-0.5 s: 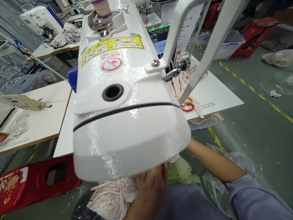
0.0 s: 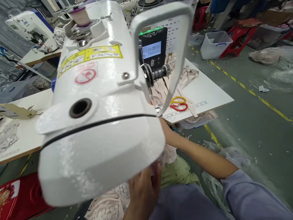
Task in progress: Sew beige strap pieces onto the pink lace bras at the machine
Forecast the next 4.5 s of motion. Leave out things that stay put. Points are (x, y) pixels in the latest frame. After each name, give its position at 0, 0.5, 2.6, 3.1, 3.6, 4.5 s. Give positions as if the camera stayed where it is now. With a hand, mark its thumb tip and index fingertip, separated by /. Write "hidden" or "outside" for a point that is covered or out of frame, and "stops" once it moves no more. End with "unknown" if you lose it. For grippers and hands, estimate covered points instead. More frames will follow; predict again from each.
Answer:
pink lace bra: (167, 156) (155, 162) (160, 156) (162, 159) (160, 173) (162, 168)
beige strap: hidden hidden hidden (156, 163) (154, 165) (151, 168)
left hand: (154, 163)/(152, 150) (135, 154)/(139, 159) (133, 155)/(134, 154) (152, 168)/(155, 169) (147, 172)/(152, 169) (150, 172)/(149, 177)

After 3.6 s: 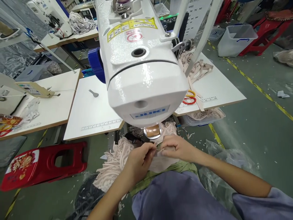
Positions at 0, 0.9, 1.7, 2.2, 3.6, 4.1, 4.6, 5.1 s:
pink lace bra: (163, 153) (165, 147) (164, 151) (161, 153) (153, 145) (161, 146) (168, 142) (168, 143)
beige strap: (158, 145) (156, 147) (159, 137) (159, 144) hidden hidden hidden hidden
left hand: (152, 150)/(156, 149) (154, 150)/(153, 153) (154, 149)/(157, 151) (157, 148)/(158, 148) (139, 135)/(151, 132) (147, 141)/(154, 131) (149, 139)/(154, 132) (149, 138)/(153, 131)
right hand: (161, 148)/(160, 150) (158, 154)/(158, 160) (161, 137)/(159, 141) (161, 147)/(159, 152) (159, 131)/(153, 129) (162, 132)/(156, 127) (158, 125)/(150, 123) (157, 123)/(148, 121)

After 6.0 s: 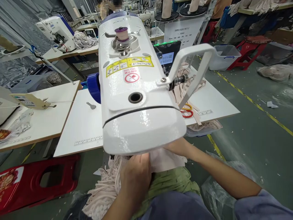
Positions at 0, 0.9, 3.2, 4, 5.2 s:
pink lace bra: (165, 160) (135, 193) (164, 173) (157, 174) (162, 171)
beige strap: hidden (137, 161) (148, 163) (148, 163) hidden
red and yellow scissors: (186, 111) hidden (196, 155) (169, 182) (184, 118)
left hand: (144, 156)/(148, 147) (124, 177)/(130, 181) (149, 158)/(151, 165) (146, 160)/(147, 170) (138, 158)/(144, 157)
right hand: (156, 140)/(148, 135) (134, 193)/(132, 187) (198, 152)/(193, 142) (177, 181)/(169, 170) (184, 119)/(182, 115)

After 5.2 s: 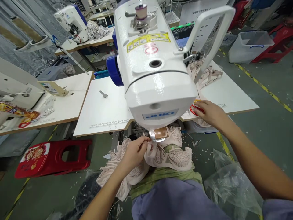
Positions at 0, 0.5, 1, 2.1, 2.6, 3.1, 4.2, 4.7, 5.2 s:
pink lace bra: (167, 155) (172, 156) (175, 147) (172, 149) (167, 142) (170, 140) (174, 144) (173, 150) (165, 156)
beige strap: hidden (171, 146) hidden hidden hidden hidden (179, 147) (180, 162) hidden
red and yellow scissors: (195, 108) (203, 101) stops
left hand: (146, 141)/(151, 142) (171, 156)/(169, 162) (161, 144)/(162, 138) (155, 139)/(156, 134) (154, 138)/(152, 136) (159, 138)/(157, 135) (170, 161)/(164, 150) (162, 155)/(163, 156) unknown
right hand: (194, 111)/(193, 107) (173, 162)/(161, 150) (168, 125)/(170, 128) unknown

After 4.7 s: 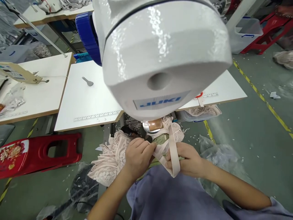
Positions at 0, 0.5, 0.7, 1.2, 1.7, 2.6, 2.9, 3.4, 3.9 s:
pink lace bra: (167, 141) (158, 145) (175, 143) (167, 151) (165, 159) (161, 157) (161, 155) (160, 154) (171, 149)
beige strap: hidden hidden hidden (179, 86) (180, 97) (165, 149) (164, 146) (166, 139) (166, 138)
right hand: (168, 160)/(164, 163) (188, 142)/(190, 146) (182, 144)/(179, 147) (172, 93)/(173, 87) (174, 96)/(177, 98) (168, 158)/(163, 156) (162, 155)/(162, 155) (161, 161)/(157, 162) (163, 140)/(161, 144)

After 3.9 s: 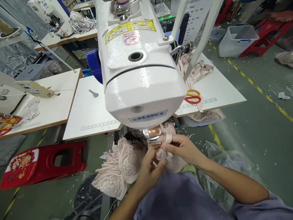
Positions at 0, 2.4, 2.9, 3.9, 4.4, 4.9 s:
pink lace bra: (170, 156) (163, 149) (162, 144) (168, 137) (169, 143) (168, 140)
left hand: (166, 159)/(164, 161) (152, 139)/(156, 133) (148, 140)/(151, 137) (162, 143)/(158, 131) (160, 142)/(160, 130) (157, 143)/(157, 131)
right hand: (161, 146)/(160, 151) (153, 117)/(157, 117) (149, 116)/(152, 114) (154, 115)/(157, 116) unknown

